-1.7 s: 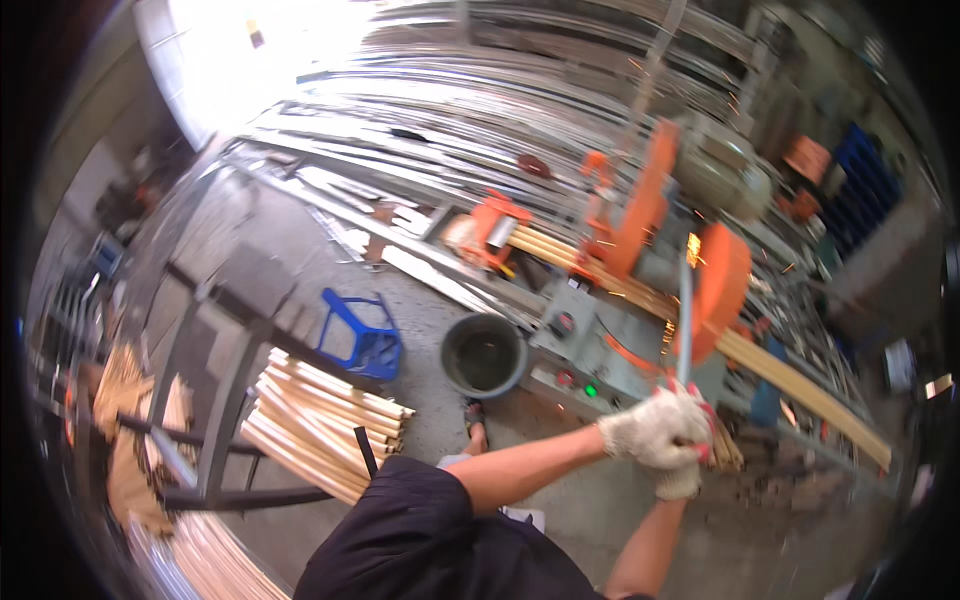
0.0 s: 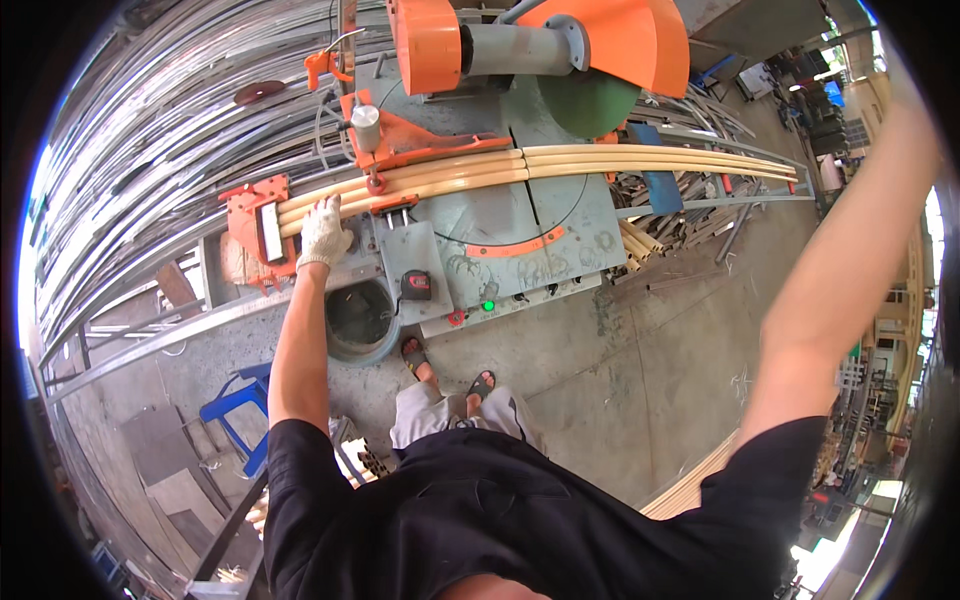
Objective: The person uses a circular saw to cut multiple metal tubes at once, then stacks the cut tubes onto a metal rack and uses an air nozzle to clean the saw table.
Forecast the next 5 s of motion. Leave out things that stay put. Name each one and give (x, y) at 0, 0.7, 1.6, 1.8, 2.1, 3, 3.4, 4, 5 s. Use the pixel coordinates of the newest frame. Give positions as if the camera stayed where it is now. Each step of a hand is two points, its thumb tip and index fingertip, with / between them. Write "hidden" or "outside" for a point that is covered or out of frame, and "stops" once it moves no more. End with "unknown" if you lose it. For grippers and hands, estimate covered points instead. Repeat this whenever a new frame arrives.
bundle of short beige metal tubes: (402, 183) (406, 197) (370, 292) (339, 396) (359, 412) (399, 368) (429, 524) (308, 489) (336, 516)
left hand: (344, 231)/(338, 197) (332, 233)/(337, 192) (311, 374)/(305, 353) (345, 495)/(326, 481) (384, 438)/(371, 437) (423, 399)/(411, 396) (489, 538)/(470, 540) (325, 473)/(331, 494) (370, 496)/(369, 514)
right hand: (826, 50)/(799, 63) (517, 311)/(525, 315) (556, 370)/(559, 370) (561, 362)/(567, 360) (572, 363)/(578, 359) (568, 344)/(571, 343) (543, 328)/(546, 327) (506, 326)/(509, 324) (487, 362)/(492, 360)

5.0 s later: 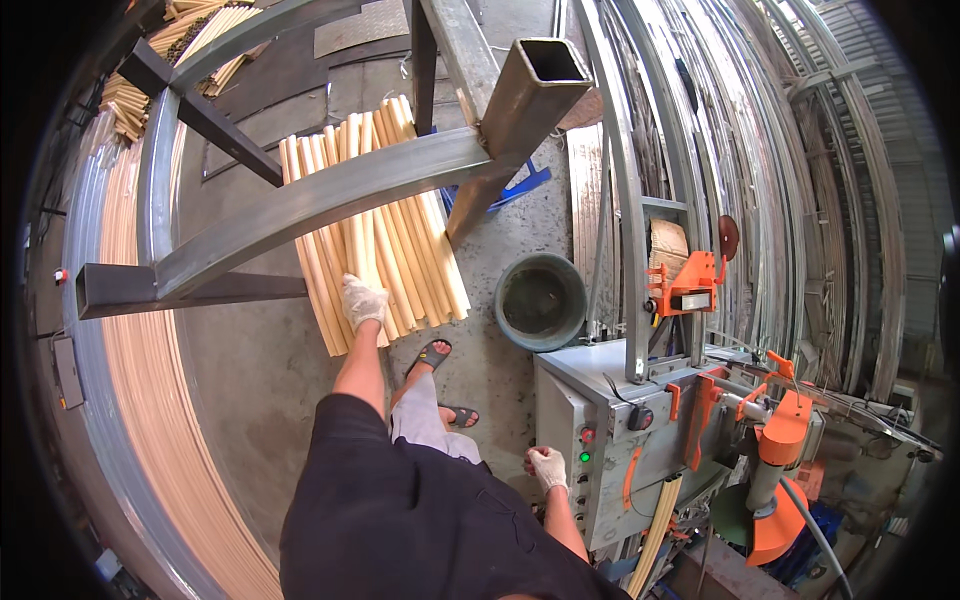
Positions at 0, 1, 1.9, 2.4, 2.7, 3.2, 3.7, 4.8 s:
bundle of long beige metal tubes: (654, 540) (654, 540) (654, 540) (661, 568) (663, 557) (678, 495) (681, 463) (662, 457)
bundle of short beige metal tubes: (360, 232) (383, 223) hidden hidden hidden hidden hidden hidden
left hand: (383, 290)/(356, 278) (429, 269)/(399, 250) (548, 460)/(554, 452) (647, 489)/(665, 491) (651, 468)/(663, 472) (671, 359)/(676, 362) (671, 323)/(681, 324) (670, 319)/(689, 318)
right hand: (530, 450)/(527, 453) (511, 470)/(509, 473) (461, 538)/(452, 542) (434, 553)/(428, 552) (445, 543)/(441, 540) (472, 504)/(467, 502) (497, 488)/(493, 488) (548, 482)/(552, 477)

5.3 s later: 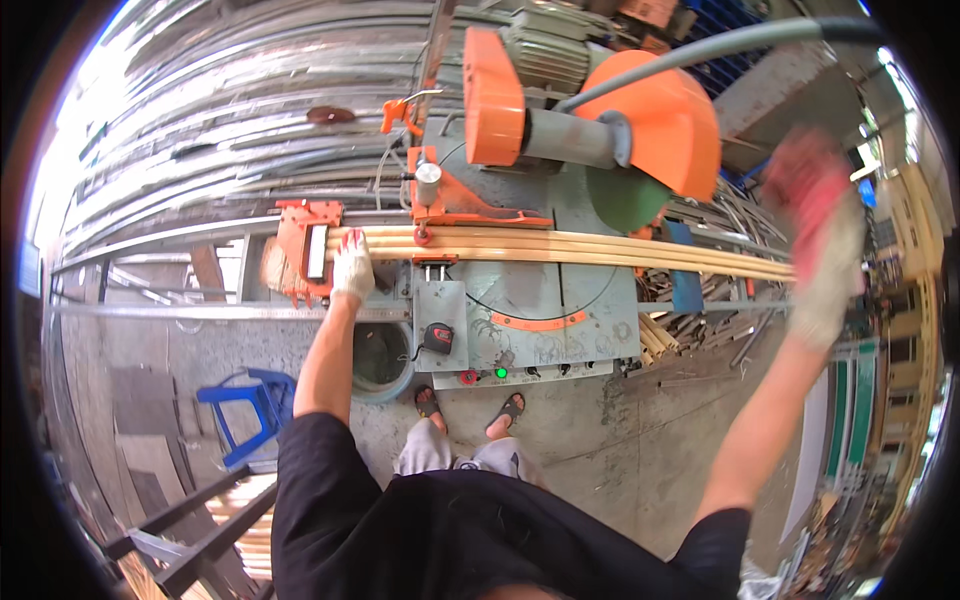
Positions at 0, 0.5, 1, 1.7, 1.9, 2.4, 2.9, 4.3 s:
orange circular saw head with grey lever: (618, 141) (637, 181) (624, 230) (608, 237) (615, 240) (614, 249) hidden (603, 249)
bundle of long beige metal tubes: (562, 247) (626, 255) stops
left hand: (372, 263)/(369, 231) (408, 422)/(395, 402) (689, 500)/(691, 414) (669, 502)/(674, 472) (663, 505)/(684, 486) outside outside (450, 530)/(441, 524)

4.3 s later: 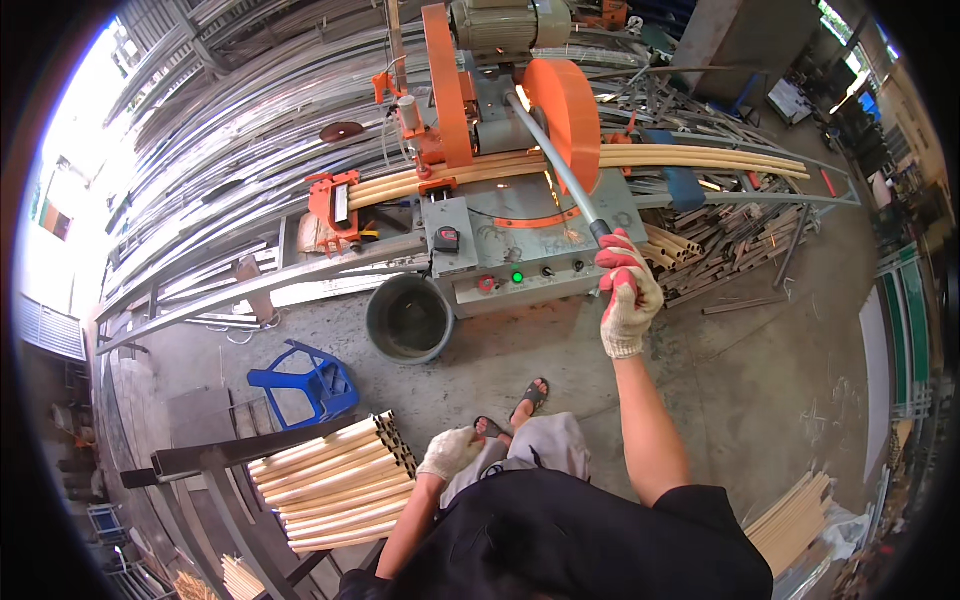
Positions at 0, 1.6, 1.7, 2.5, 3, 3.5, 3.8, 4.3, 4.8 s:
orange circular saw head with grey lever: (543, 124) (533, 47) stops
bundle of short beige metal tubes: hidden (445, 76) (445, 76) (422, 79) (449, 55) (377, 248) (393, 299) (422, 259) (401, 375)
left hand: (483, 442)/(476, 441) (387, 311)/(382, 297) (387, 294)/(383, 279) (388, 216)/(394, 189) (369, 214)/(373, 197) (328, 435)/(309, 418) (387, 439)/(373, 439) (432, 361)/(421, 359) (449, 440)/(433, 441)
right hand: (619, 276)/(610, 283) (566, 47)/(556, 41) (556, 111)/(550, 108) (554, 298)/(566, 307) (603, 247)/(605, 254) (591, 209)/(596, 208) (595, 209)/(601, 207) (605, 222)/(608, 220) (603, 221)/(605, 220)

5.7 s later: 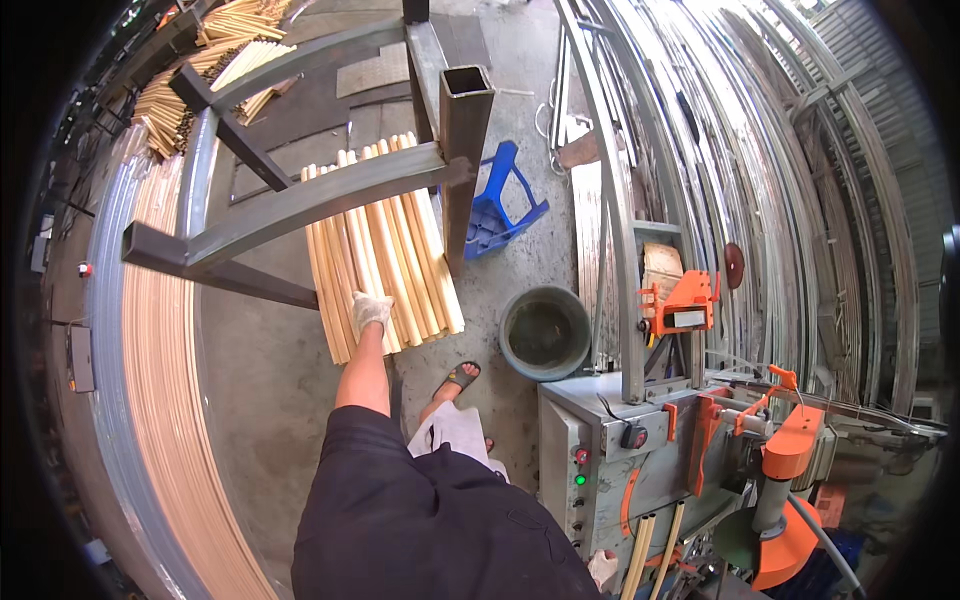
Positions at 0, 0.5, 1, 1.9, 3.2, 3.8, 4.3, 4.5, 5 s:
bundle of long beige metal tubes: (650, 555) (650, 555) (650, 555) (647, 593) (672, 512) (676, 469) (674, 452) (677, 445) (679, 443)
left hand: (390, 302)/(361, 296) (384, 297)/(367, 293) (549, 407)/(552, 390) (628, 524)/(653, 519) (661, 408)/(677, 400) (666, 354)/(681, 349) (665, 366)/(685, 372) (664, 380)/(675, 383) (668, 365)/(678, 367)
right hand: (599, 549)/(603, 552) (559, 546)/(561, 550) (603, 555)/(601, 553) (629, 542)/(642, 549) (638, 497)/(648, 502) (619, 505)/(626, 507) (543, 489)/(532, 491) (543, 483)/(535, 485) (554, 493)/(545, 497)

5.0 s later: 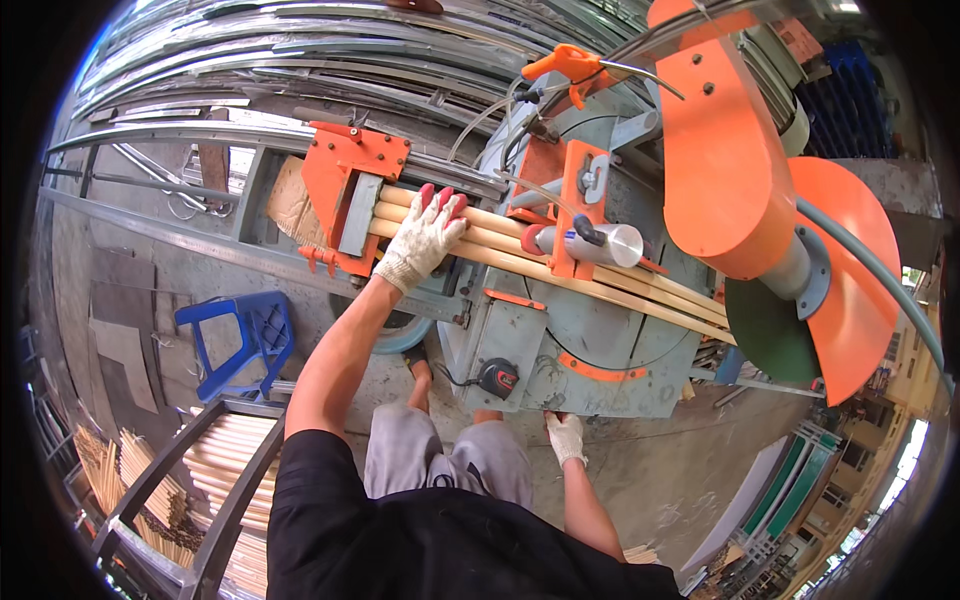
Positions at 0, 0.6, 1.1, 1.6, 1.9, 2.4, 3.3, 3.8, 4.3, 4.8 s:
orange circular saw head with grey lever: (810, 273) (810, 273) (810, 273) (810, 273) (810, 273) (801, 272) (796, 456) (768, 448) (751, 471) (752, 473)
bundle of long beige metal tubes: (578, 265) (571, 267) (627, 277) (623, 281) (608, 258) (638, 239) stops
left hand: (451, 235)/(462, 218) (442, 252)/(460, 201) (431, 236)/(452, 191) (431, 239)/(451, 196) (426, 240)/(439, 189) (394, 464)/(358, 435) outside (513, 556)/(500, 528) (409, 464)/(398, 454) (376, 478)/(373, 478)
right hand: (550, 412)/(551, 414) (534, 412)/(540, 410) (551, 408)/(553, 411) (558, 417)/(565, 412) (712, 451)/(707, 437) unknown

